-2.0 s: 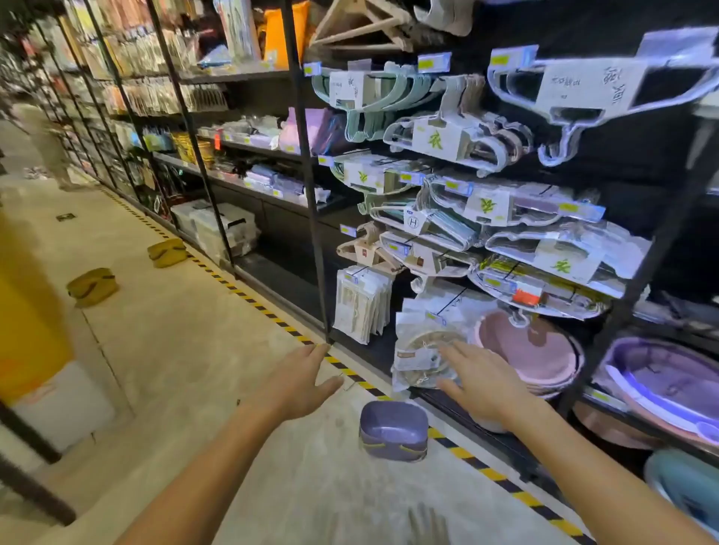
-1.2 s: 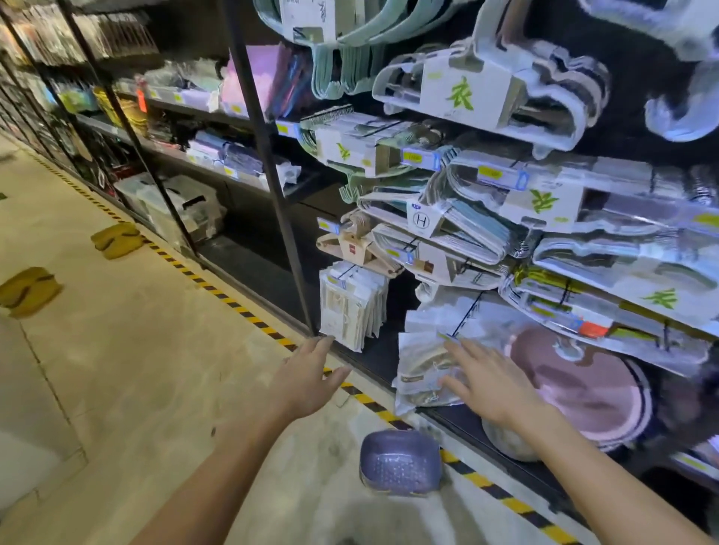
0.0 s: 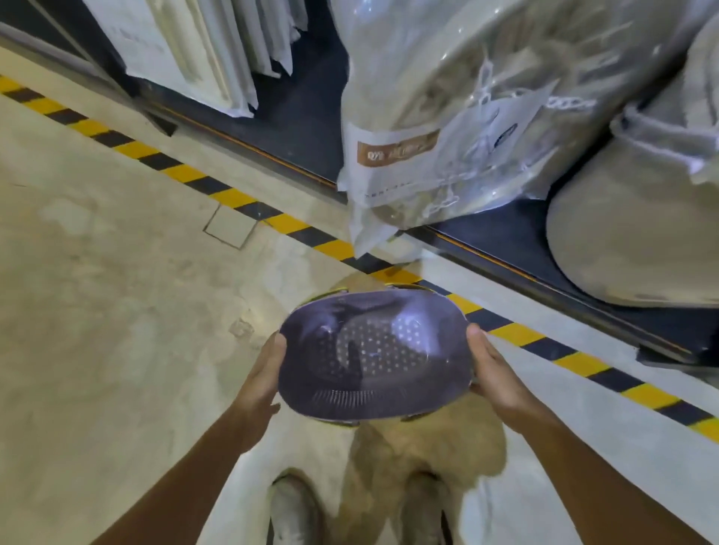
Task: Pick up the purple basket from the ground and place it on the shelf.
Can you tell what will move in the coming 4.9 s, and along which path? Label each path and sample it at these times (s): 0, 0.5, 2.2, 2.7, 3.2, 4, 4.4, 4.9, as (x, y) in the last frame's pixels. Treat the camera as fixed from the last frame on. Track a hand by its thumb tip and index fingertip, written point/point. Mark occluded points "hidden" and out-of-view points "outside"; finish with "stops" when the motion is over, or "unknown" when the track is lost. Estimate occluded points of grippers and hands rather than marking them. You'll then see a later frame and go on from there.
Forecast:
purple basket with yellow handles: (375, 355) (344, 350) hidden hidden hidden hidden hidden hidden
left hand: (284, 328)/(294, 321) (218, 336)/(251, 320) unknown
right hand: (466, 322)/(451, 319) (462, 293)/(448, 292) unknown

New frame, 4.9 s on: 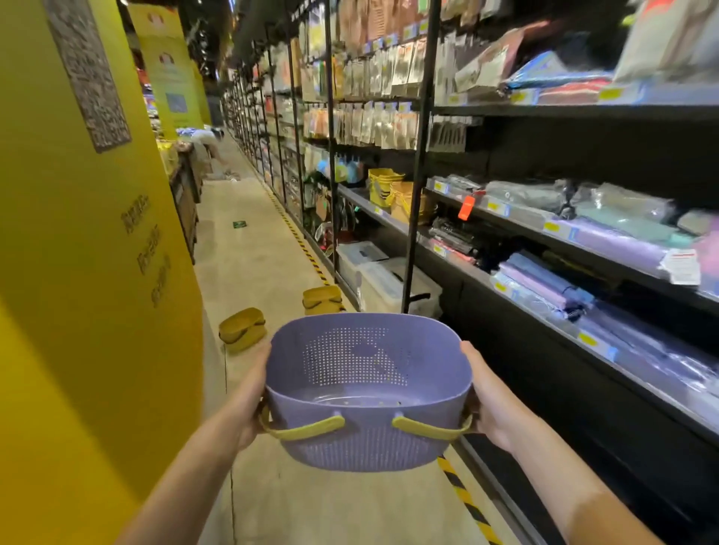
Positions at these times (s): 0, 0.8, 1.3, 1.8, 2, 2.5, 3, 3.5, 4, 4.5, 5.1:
purple basket with yellow handles: (368, 389) (400, 298) (447, 286) (451, 279) (454, 286) (459, 340) (446, 410) (440, 444) (436, 447) (443, 411) (443, 411)
left hand: (280, 338)/(307, 360) (350, 258)/(362, 276) (412, 248)/(419, 266) (430, 249)/(435, 261) (435, 257)/(442, 269) (439, 313)/(444, 324) (430, 379)/(433, 388) (425, 411)/(429, 420) (424, 415)/(423, 424) (436, 381)/(439, 379) (510, 294)/(524, 298)
right hand: (452, 340)/(432, 355) (473, 282)/(453, 295) (518, 283)/(498, 293) (504, 289)/(489, 291) (502, 300)/(492, 302) (488, 355)/(490, 361) (475, 431)/(468, 421) (463, 466)/(461, 463) (459, 460)/(455, 462) (468, 416)/(480, 421) (540, 331)/(563, 338)

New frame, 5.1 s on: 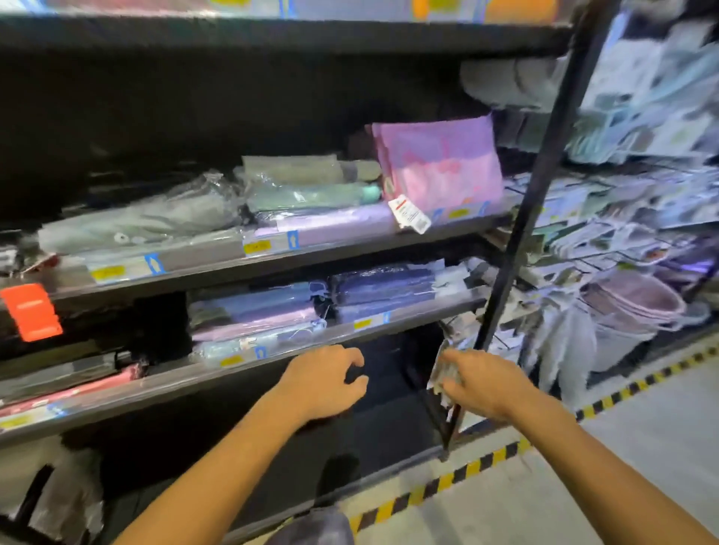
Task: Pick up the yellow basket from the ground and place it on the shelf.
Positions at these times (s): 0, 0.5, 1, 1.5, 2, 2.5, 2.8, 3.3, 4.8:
left hand: (367, 375)/(365, 359) (426, 371)/(424, 356) (160, 386)/(154, 368) outside unknown
right hand: (439, 376)/(439, 355) (492, 378)/(500, 360) (214, 356)/(217, 332) outside unknown

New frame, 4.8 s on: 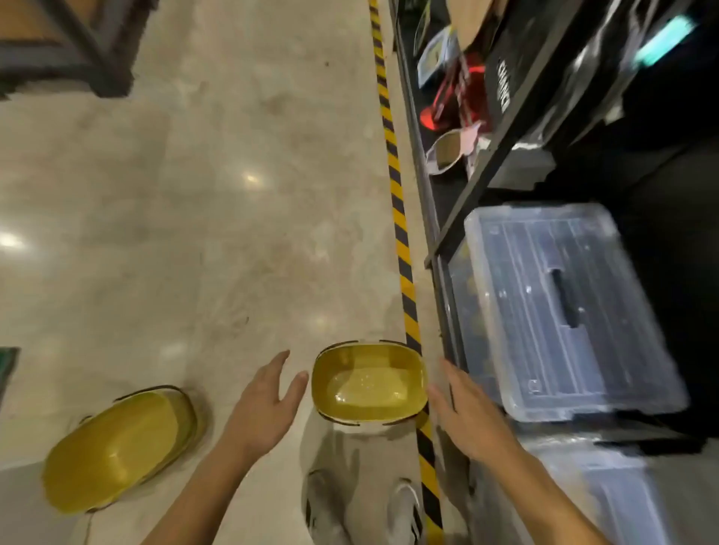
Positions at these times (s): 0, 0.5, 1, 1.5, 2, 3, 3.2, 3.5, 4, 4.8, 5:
yellow basket with gray handles: (368, 383) (370, 385) (351, 365) (53, 131) hidden hidden hidden hidden hidden hidden hidden
left hand: (306, 370)/(289, 348) (314, 364)/(323, 361) (271, 352)/(298, 356) unknown
right hand: (428, 381)/(439, 351) (418, 368)/(420, 366) (414, 333)/(403, 337) outside/(334, 0) unknown

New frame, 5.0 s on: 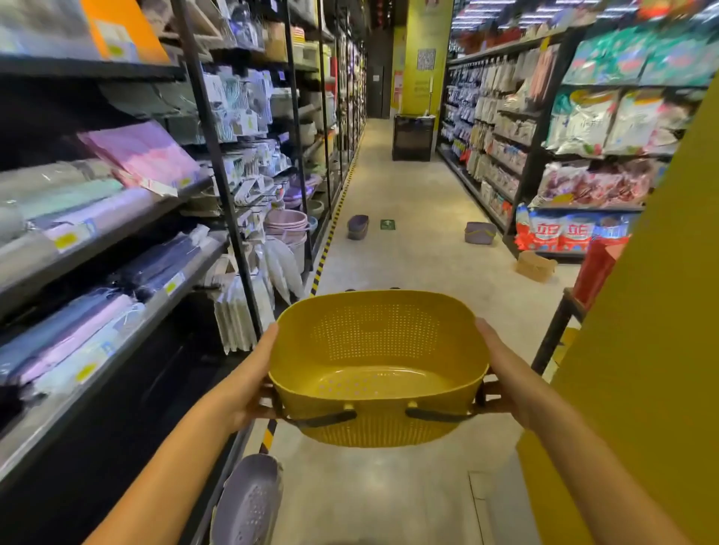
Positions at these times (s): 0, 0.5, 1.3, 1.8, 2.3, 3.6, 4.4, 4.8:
yellow basket with gray handles: (379, 366) (309, 285) (274, 255) (219, 272) (206, 289) (240, 477) (242, 481) (227, 452)
left hand: (280, 318)/(297, 345) (231, 258)/(251, 283) (198, 277)/(210, 294) (134, 308)/(150, 329) (137, 337)/(148, 356) (210, 535)/(209, 540) (217, 536)/(217, 542) (182, 455)/(157, 489)
right hand: (480, 316)/(463, 338) (376, 245)/(367, 261) (295, 222)/(293, 236) (235, 239)/(232, 253) (212, 253)/(209, 281) (246, 437)/(244, 446) (248, 441)/(246, 446) (194, 423)/(179, 426)

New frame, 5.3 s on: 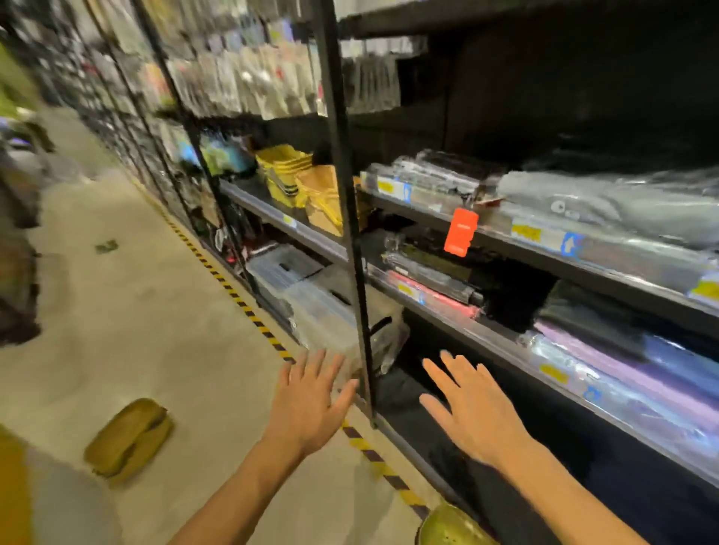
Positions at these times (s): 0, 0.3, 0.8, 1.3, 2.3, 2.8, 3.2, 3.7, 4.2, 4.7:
left hand: (350, 381)/(340, 350) (265, 423)/(248, 389) (86, 514)/(79, 488) outside outside outside outside (20, 387)/(21, 396) (68, 444)/(70, 459) (81, 462)/(96, 456)
right hand: (423, 391)/(425, 359) (363, 392)/(357, 354) (215, 422)/(217, 383) (93, 398)/(104, 367) (66, 301)/(67, 293) (16, 294)/(27, 293) (25, 304)/(31, 301) (77, 344)/(85, 345) (128, 390)/(135, 390) (140, 398)/(135, 402)

